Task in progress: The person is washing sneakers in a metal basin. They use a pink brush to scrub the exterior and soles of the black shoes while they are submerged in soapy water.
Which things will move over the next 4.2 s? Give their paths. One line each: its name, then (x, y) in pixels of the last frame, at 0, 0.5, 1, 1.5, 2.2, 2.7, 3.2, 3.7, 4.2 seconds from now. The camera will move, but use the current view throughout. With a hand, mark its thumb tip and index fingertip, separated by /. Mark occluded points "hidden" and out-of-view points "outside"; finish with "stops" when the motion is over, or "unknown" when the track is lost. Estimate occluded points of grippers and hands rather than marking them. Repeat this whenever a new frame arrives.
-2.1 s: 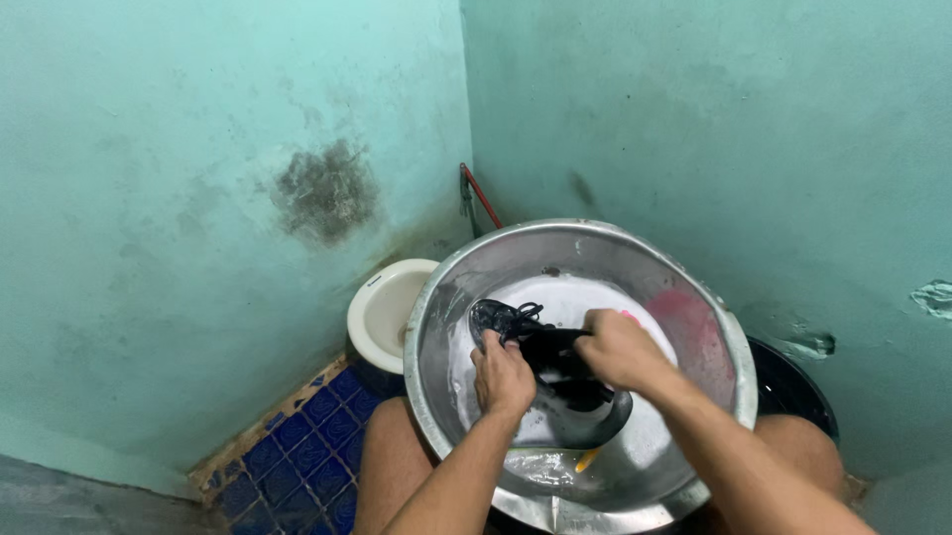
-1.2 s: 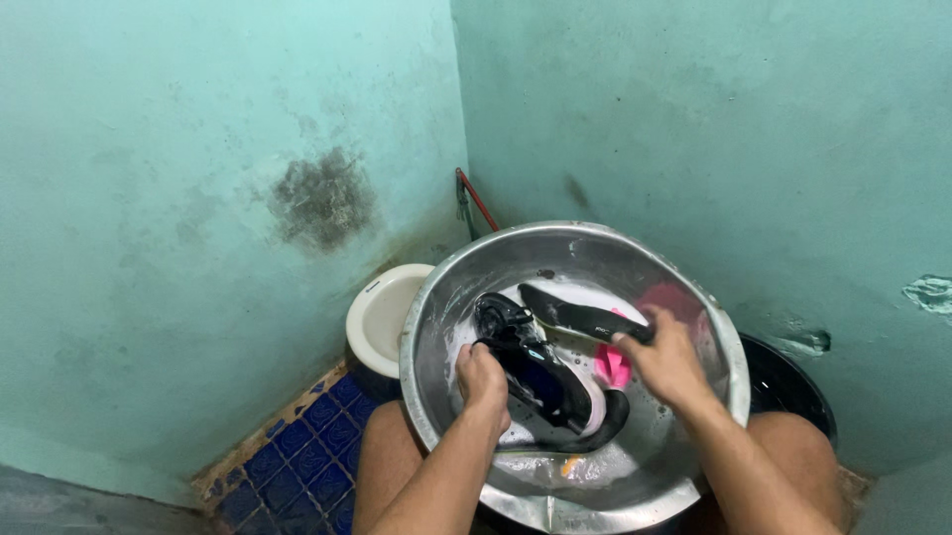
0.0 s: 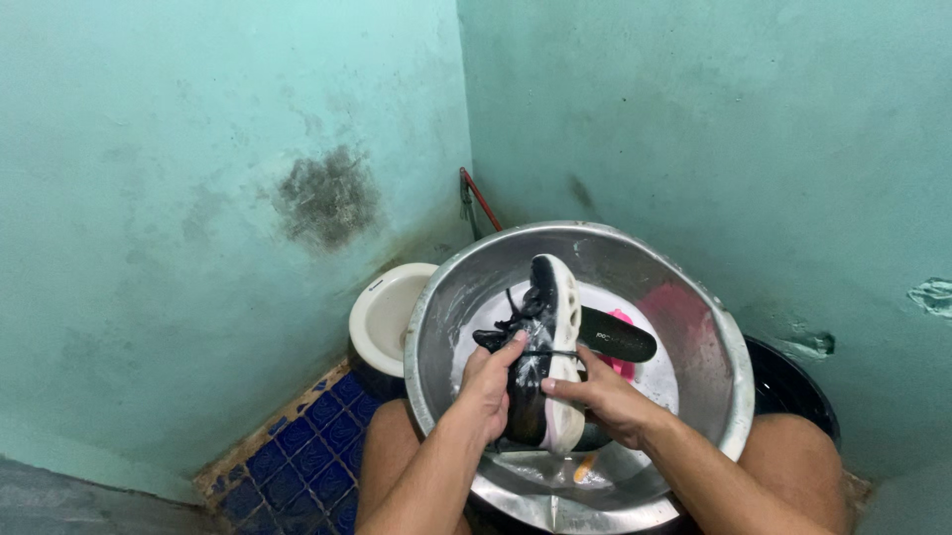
black sneaker with white sole: (543, 354) (533, 345) (533, 367) (533, 366) (531, 372) (529, 392) (527, 391) (517, 369) (511, 376)
pink scrub brush: (620, 330) (608, 343) (608, 327) (622, 330) (624, 327) (632, 349) (635, 347) (635, 345) (575, 336)
left hand: (519, 336)/(523, 336) (541, 367)/(530, 367) (579, 390)/(558, 409) (514, 365)/(526, 369) (476, 366)/(509, 359) (499, 382)/(512, 382) (518, 402)/(520, 399) (520, 369)/(517, 364) (526, 385)/(525, 383)
right hand: (548, 385)/(555, 350) (605, 353)/(611, 329) (608, 359)/(632, 326) (619, 351)/(644, 315) (609, 349)/(638, 310) (619, 366)/(643, 326) (623, 357)/(649, 316) (612, 354)/(646, 310) (558, 353)/(581, 293)

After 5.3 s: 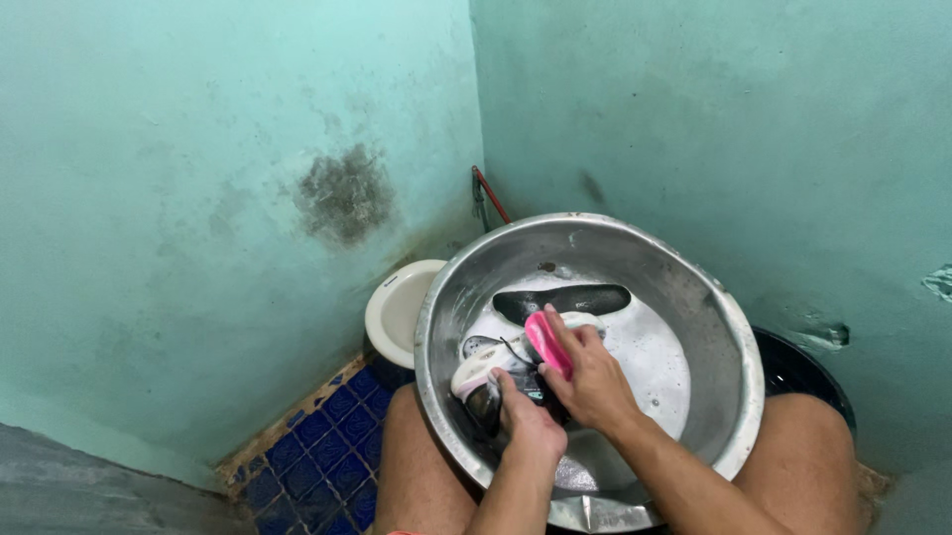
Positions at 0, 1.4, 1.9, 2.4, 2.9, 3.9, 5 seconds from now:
pink scrub brush: (547, 343) (573, 319) (591, 319) (570, 328) (537, 353) (582, 319) (558, 344)
left hand: (493, 370)/(524, 371) (494, 375)/(518, 379) (482, 378)/(514, 371) (487, 369)/(524, 364) (499, 367)/(535, 367) (502, 347)/(529, 346) (487, 331)/(542, 329)
right hand: (554, 361)/(571, 304) (563, 343)/(582, 285) (573, 339)/(595, 284) (562, 356)/(578, 297) (544, 374)/(550, 314) (572, 342)/(600, 288) (556, 361)/(574, 307)

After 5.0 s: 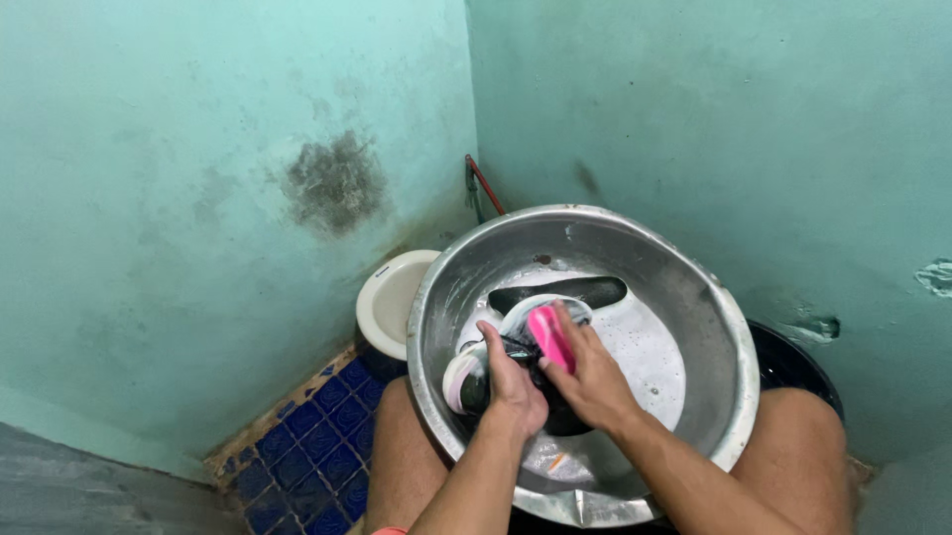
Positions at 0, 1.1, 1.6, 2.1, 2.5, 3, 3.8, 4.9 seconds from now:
pink scrub brush: (550, 337) (594, 314) (595, 316) (586, 328) (547, 340) (546, 338) (536, 339) (571, 319)
right hand: (548, 355)/(567, 300) (573, 327)/(610, 282) (581, 329)/(614, 279) (576, 344)/(618, 301) (548, 361)/(566, 296) (542, 360)/(549, 300) (540, 365)/(538, 311) (561, 342)/(576, 288)

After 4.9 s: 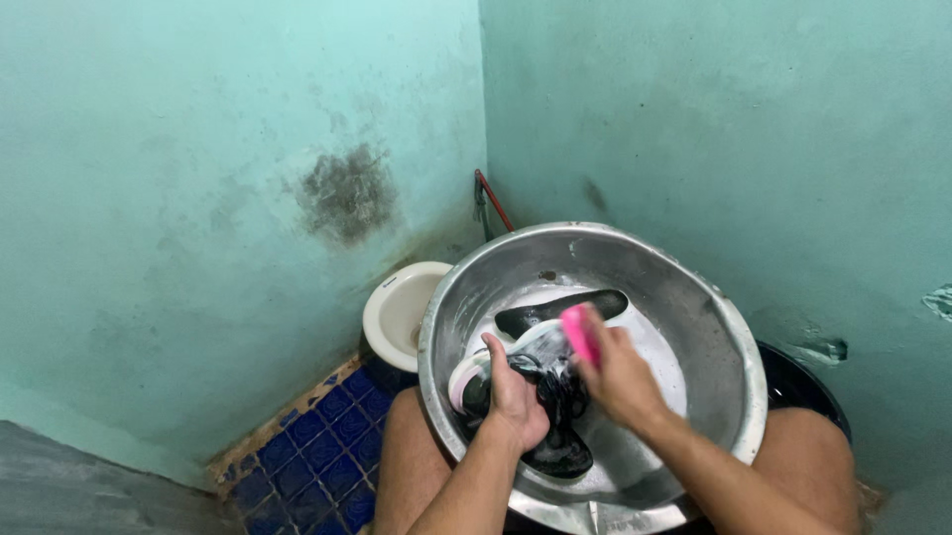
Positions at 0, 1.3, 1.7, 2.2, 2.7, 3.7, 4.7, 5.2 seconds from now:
pink scrub brush: (582, 334) (552, 344) (562, 335) (545, 359) (563, 348) (598, 339) (543, 359) (553, 343)
right hand: (571, 358)/(587, 304) (558, 366)/(564, 308) (561, 364)/(569, 305) (550, 385)/(542, 330) (562, 374)/(559, 319) (585, 363)/(607, 307) (546, 386)/(546, 321) (548, 367)/(549, 308)

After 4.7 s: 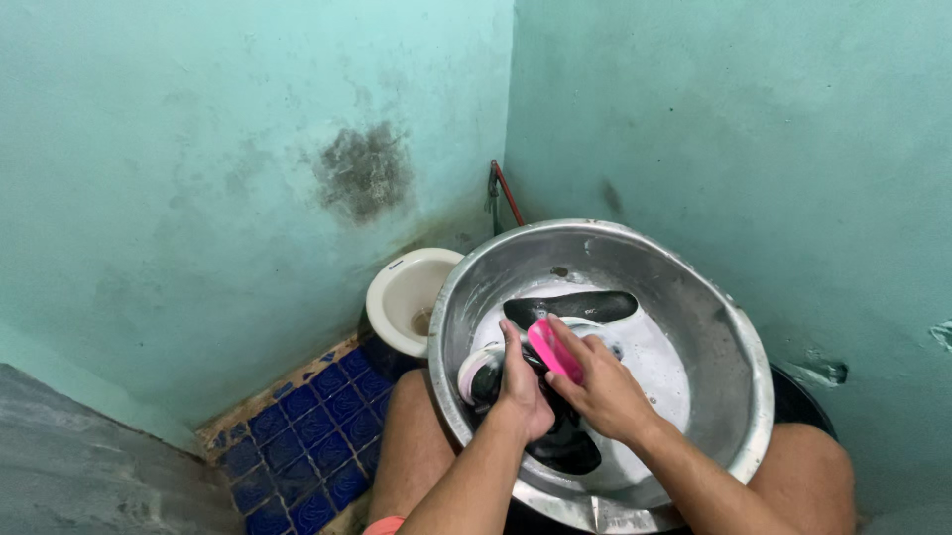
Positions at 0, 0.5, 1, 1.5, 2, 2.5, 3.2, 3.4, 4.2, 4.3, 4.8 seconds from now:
pink scrub brush: (553, 351) (566, 336) (608, 327) (615, 330) (594, 337) (554, 350) (603, 332) (579, 345) (594, 342) (608, 342) (576, 381)
right hand: (555, 378)/(560, 314) (559, 359)/(565, 301) (593, 348)/(612, 298) (599, 347)/(622, 296) (586, 359)/(609, 305) (559, 375)/(563, 318) (593, 357)/(617, 301) (577, 376)/(589, 315) (587, 372)/(603, 312) (595, 364)/(619, 307) (573, 411)/(591, 343)

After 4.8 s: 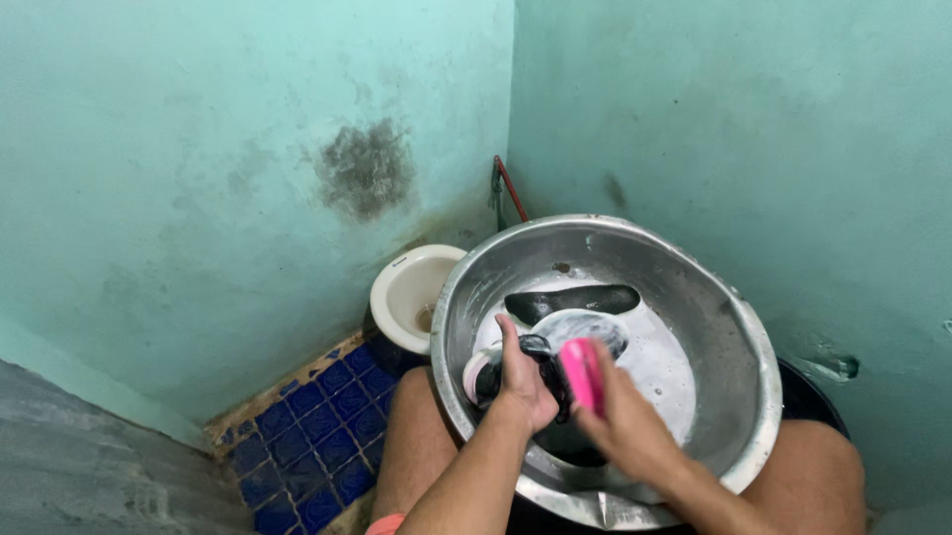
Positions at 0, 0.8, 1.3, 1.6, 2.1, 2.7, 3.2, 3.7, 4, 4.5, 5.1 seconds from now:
pink scrub brush: (580, 373) (576, 361) (572, 382) (600, 349) (578, 336) (626, 315) (614, 326) (597, 325) (630, 339) (628, 335) (622, 336)
left hand: (493, 314)/(575, 325) (493, 315)/(569, 326) (493, 314)/(563, 329) (494, 315)/(577, 328) (527, 315)/(575, 328) (585, 347)/(571, 375) (564, 373)/(559, 390) (563, 385)/(560, 395) (562, 376)/(559, 391) (555, 402)/(525, 398) (506, 403)/(477, 324)
right hand: (578, 404)/(595, 335) (576, 393)/(593, 322) (576, 409)/(591, 337) (596, 372)/(615, 311) (579, 357)/(590, 297) (610, 331)/(634, 286) (599, 342)/(626, 293) (590, 348)/(611, 299) (617, 349)/(650, 313) (615, 350)/(647, 313) (612, 357)/(642, 305)

